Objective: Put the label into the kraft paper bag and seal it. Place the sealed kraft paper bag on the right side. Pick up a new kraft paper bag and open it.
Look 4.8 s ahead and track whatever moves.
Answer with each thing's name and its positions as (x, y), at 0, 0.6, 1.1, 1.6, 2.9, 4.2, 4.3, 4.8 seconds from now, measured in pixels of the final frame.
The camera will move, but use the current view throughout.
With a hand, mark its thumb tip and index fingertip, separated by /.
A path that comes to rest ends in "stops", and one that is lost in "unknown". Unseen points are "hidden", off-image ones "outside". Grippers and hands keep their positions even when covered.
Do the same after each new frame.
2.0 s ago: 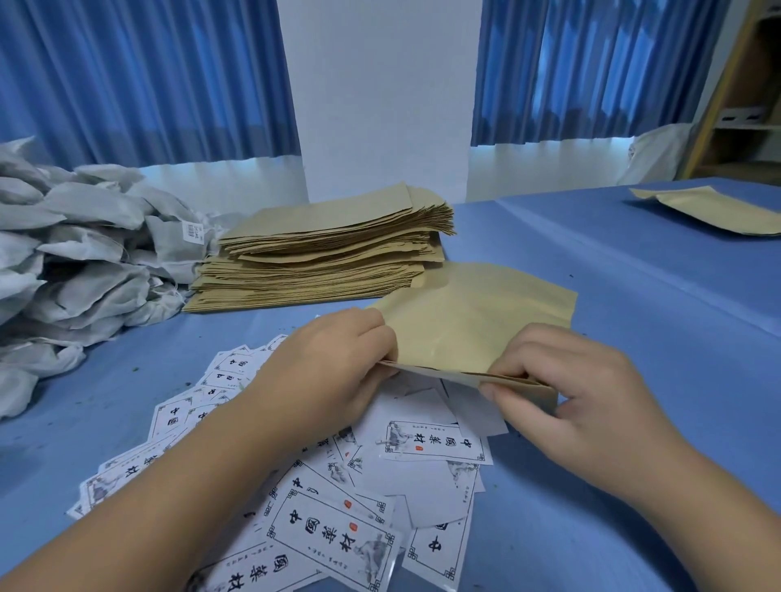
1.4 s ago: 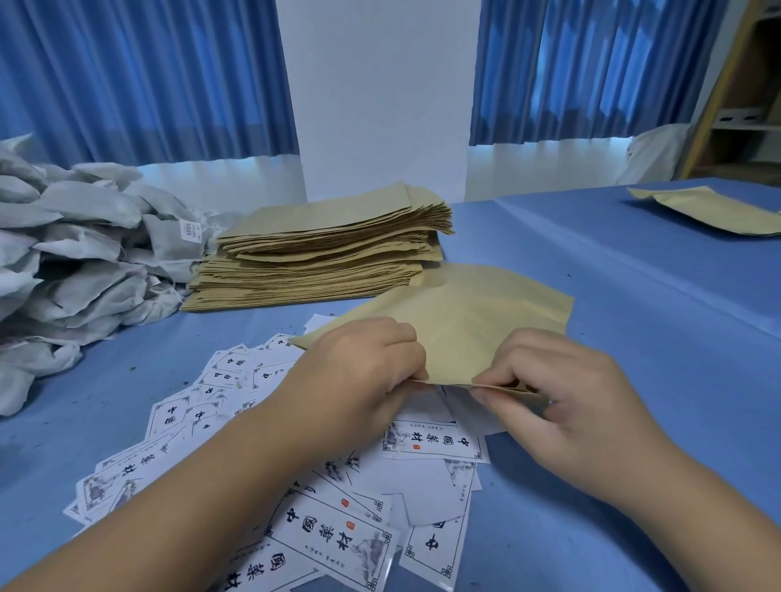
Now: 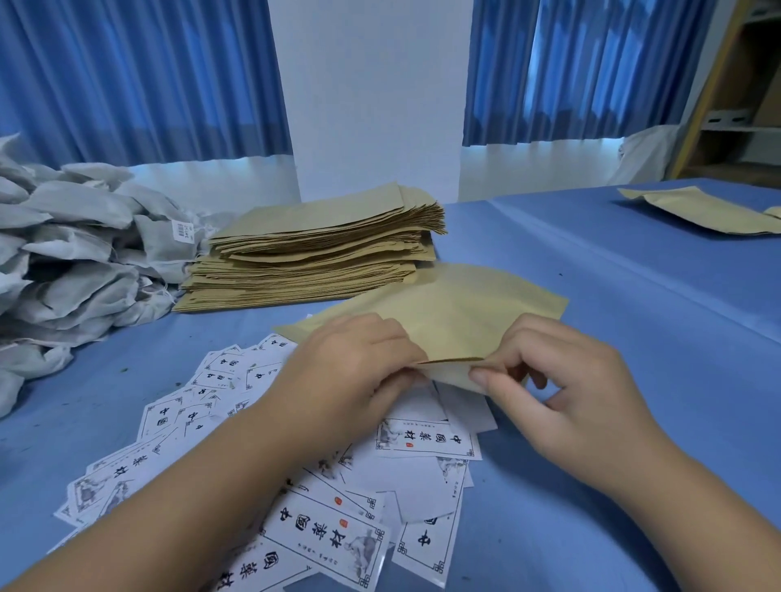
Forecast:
kraft paper bag: (445, 317) (453, 320) (535, 289) (682, 238) (715, 220) stops
kraft paper bag: (317, 212) (317, 212) (317, 212) (317, 212) (317, 212) (346, 219) (377, 227) (404, 220)
left hand: (420, 369)/(417, 369) (356, 345)/(387, 326) (436, 314)/(417, 259) (575, 271)/(578, 268) (490, 230)/(496, 232) (332, 255)/(356, 240) (337, 275)/(369, 263) (373, 275)/(402, 253)
right hand: (476, 368)/(497, 386) (508, 322)/(522, 306) (607, 320)/(639, 236) (753, 276)/(745, 238) (516, 250)/(512, 247) (441, 252)/(426, 271) (451, 236)/(421, 253) (398, 261)/(403, 241)

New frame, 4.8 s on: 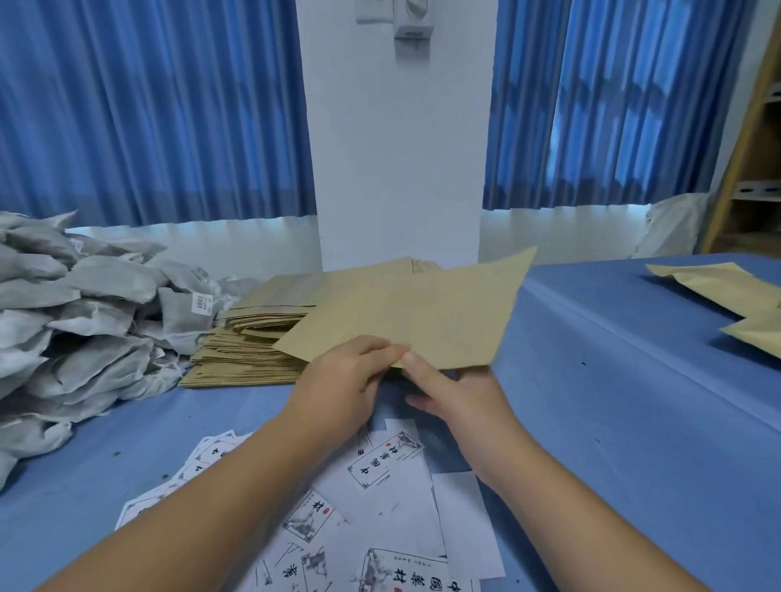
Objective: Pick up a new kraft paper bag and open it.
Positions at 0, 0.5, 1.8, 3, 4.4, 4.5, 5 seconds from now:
kraft paper bag: (409, 315) (497, 242) (353, 449) (334, 441) (317, 450) (325, 446) (315, 439)
left hand: (376, 366)/(408, 344) (366, 376)/(381, 350) (246, 377)/(285, 401) (247, 402)/(279, 396) (246, 416)/(266, 399) (255, 418)/(267, 403) (208, 434)/(230, 415)
right hand: (400, 359)/(407, 336) (553, 305)/(538, 264) (231, 415)/(268, 436) (221, 375)/(243, 421) (260, 374)/(267, 382) (265, 377)/(271, 391) (275, 362)/(272, 345)

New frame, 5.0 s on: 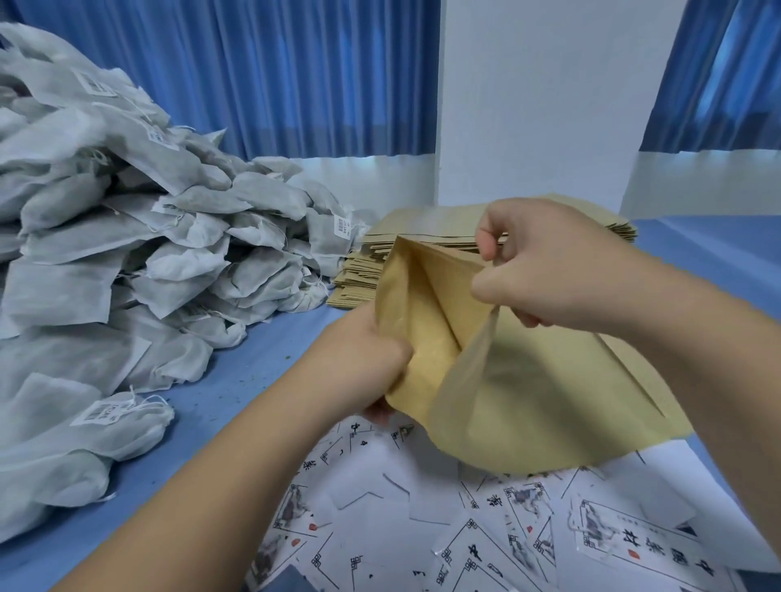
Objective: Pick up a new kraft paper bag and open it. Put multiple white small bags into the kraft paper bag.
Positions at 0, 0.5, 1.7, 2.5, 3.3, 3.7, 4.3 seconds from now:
kraft paper bag: (531, 372) (508, 394) (501, 341) (531, 355) (543, 358) (548, 358) (547, 348)
small white sachet: hidden hidden (174, 181) (290, 197) (352, 341) (407, 308) (425, 350)
left hand: (393, 350)/(417, 334) (417, 346)/(426, 334) (188, 230)/(221, 190) (300, 208)/(278, 209) (357, 363)/(344, 338) (410, 333)/(417, 294) (399, 350)/(415, 361)
right hand: (481, 283)/(482, 262) (426, 304)/(414, 298) (402, 280)/(384, 275) (411, 283)/(391, 273) (423, 284)/(405, 277) (422, 290)/(412, 273) (440, 304)/(433, 283)

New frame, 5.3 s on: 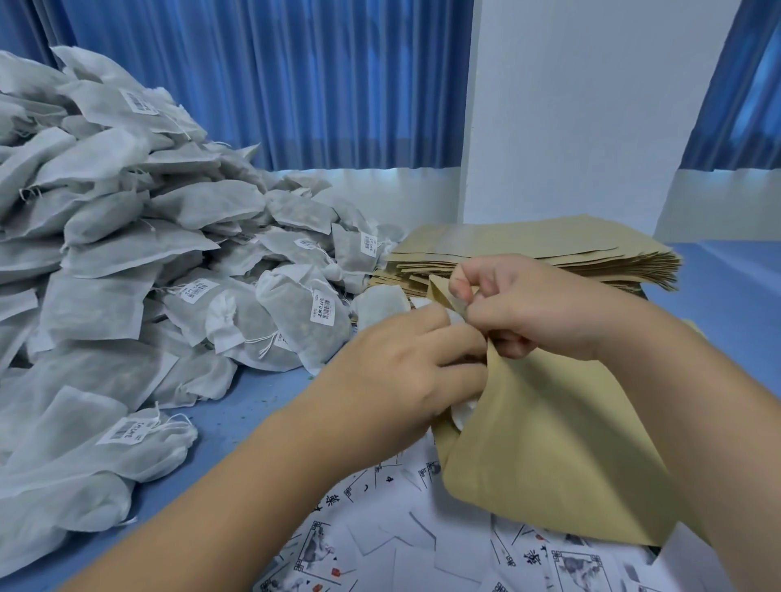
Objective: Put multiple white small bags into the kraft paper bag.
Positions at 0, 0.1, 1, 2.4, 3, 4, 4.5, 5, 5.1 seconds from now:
kraft paper bag: (580, 421) (579, 422) (572, 426) (580, 393) (587, 396) (585, 402) (592, 386) (593, 391) (586, 392)
small white sachet: (464, 397) (473, 394) (453, 390) (469, 324) (465, 327) hidden hidden hidden hidden
small white sachet: (381, 306) (381, 306) (381, 306) (400, 316) (409, 320) (441, 335) (444, 335) (445, 347) (444, 346)
small white sachet: (305, 312) (305, 312) (305, 312) (299, 281) (327, 328) (384, 392) (395, 401) (363, 381) (363, 381)
left hand: (440, 354)/(470, 372) (456, 365)/(485, 359) (435, 366)/(469, 373) (394, 287)/(378, 273) (430, 325)/(403, 320) (436, 362)/(426, 344) (449, 360)/(458, 314) (480, 330)/(471, 317) (476, 331)/(468, 326)
right hand: (477, 330)/(471, 304) (471, 325)/(474, 300) (461, 327)/(462, 300) (492, 291)/(488, 283) (487, 295)/(479, 287) (490, 299)/(484, 287) (467, 305)/(464, 293) (473, 287)/(475, 275) (473, 280)/(477, 269)

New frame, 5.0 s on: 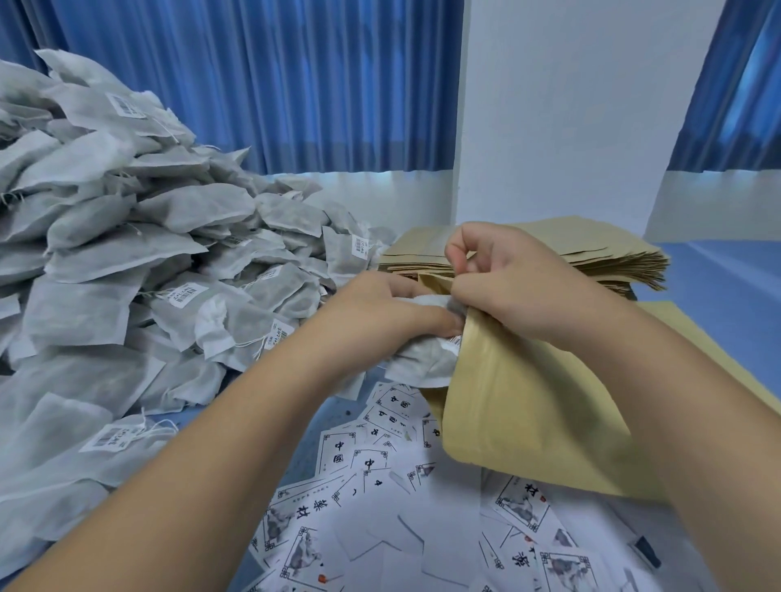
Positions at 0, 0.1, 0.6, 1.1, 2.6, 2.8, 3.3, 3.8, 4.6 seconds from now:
kraft paper bag: (580, 391) (573, 392) (552, 387) (556, 373) (569, 373) (575, 367) (585, 374) (597, 370) (597, 406)
small white sachet: (430, 348) (429, 346) (441, 307) hidden hidden hidden hidden hidden hidden
small white sachet: (350, 383) (350, 383) (350, 383) (350, 383) (453, 340) (451, 320) hidden hidden hidden
left hand: (467, 331)/(458, 318) (463, 332)/(456, 327) (462, 328)/(472, 322) (458, 336)/(467, 339) (465, 323)/(442, 366) (463, 318)/(437, 348) (476, 309)/(496, 309) (454, 334)/(463, 351) (407, 330)/(398, 335)
right hand: (461, 288)/(462, 275) (460, 281)/(464, 270) (465, 268)/(470, 259) (442, 281)/(446, 269) (472, 276)/(471, 270) (468, 278)/(467, 270) (477, 271)/(479, 258) (499, 270)/(503, 263) (491, 303)/(484, 310)

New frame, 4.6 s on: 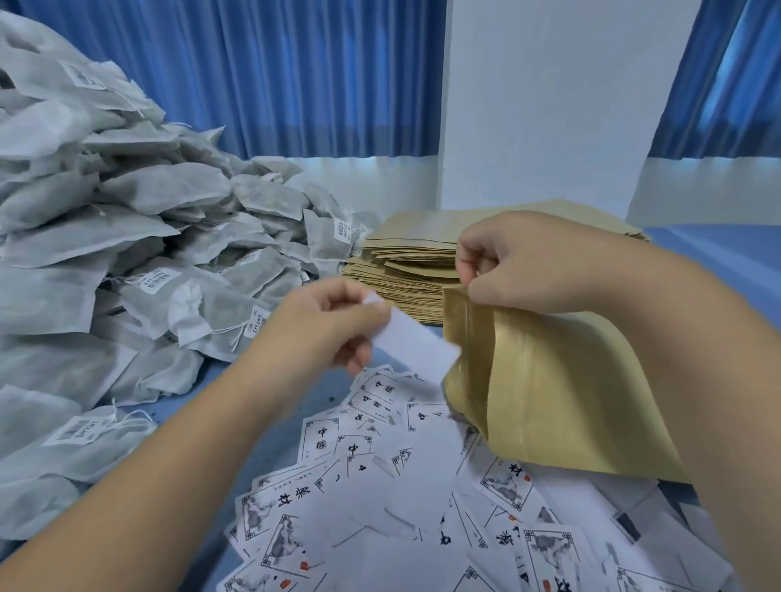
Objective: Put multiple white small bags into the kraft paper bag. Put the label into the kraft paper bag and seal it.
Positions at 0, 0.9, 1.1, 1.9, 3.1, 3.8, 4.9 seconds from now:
kraft paper bag: (580, 385) (570, 379) (581, 372) (667, 428) (668, 461) (720, 514) outside
small white sachet: hidden hidden (478, 362) (596, 409) (593, 447) (713, 531) hidden
white paper label: (412, 342) (440, 371) (437, 377) (538, 450) hidden hidden hidden
left hand: (390, 313)/(381, 318) (434, 330)/(393, 311) (456, 342)/(435, 376) (503, 417)/(507, 430) (546, 429)/(514, 427) (545, 338)/(571, 321) (676, 424)/(680, 393)
right hand: (476, 284)/(468, 291) (472, 274)/(455, 276) (483, 254)/(465, 253) (571, 297)/(541, 276) (546, 313)/(509, 299) (598, 393)/(572, 326) outside/(760, 432)

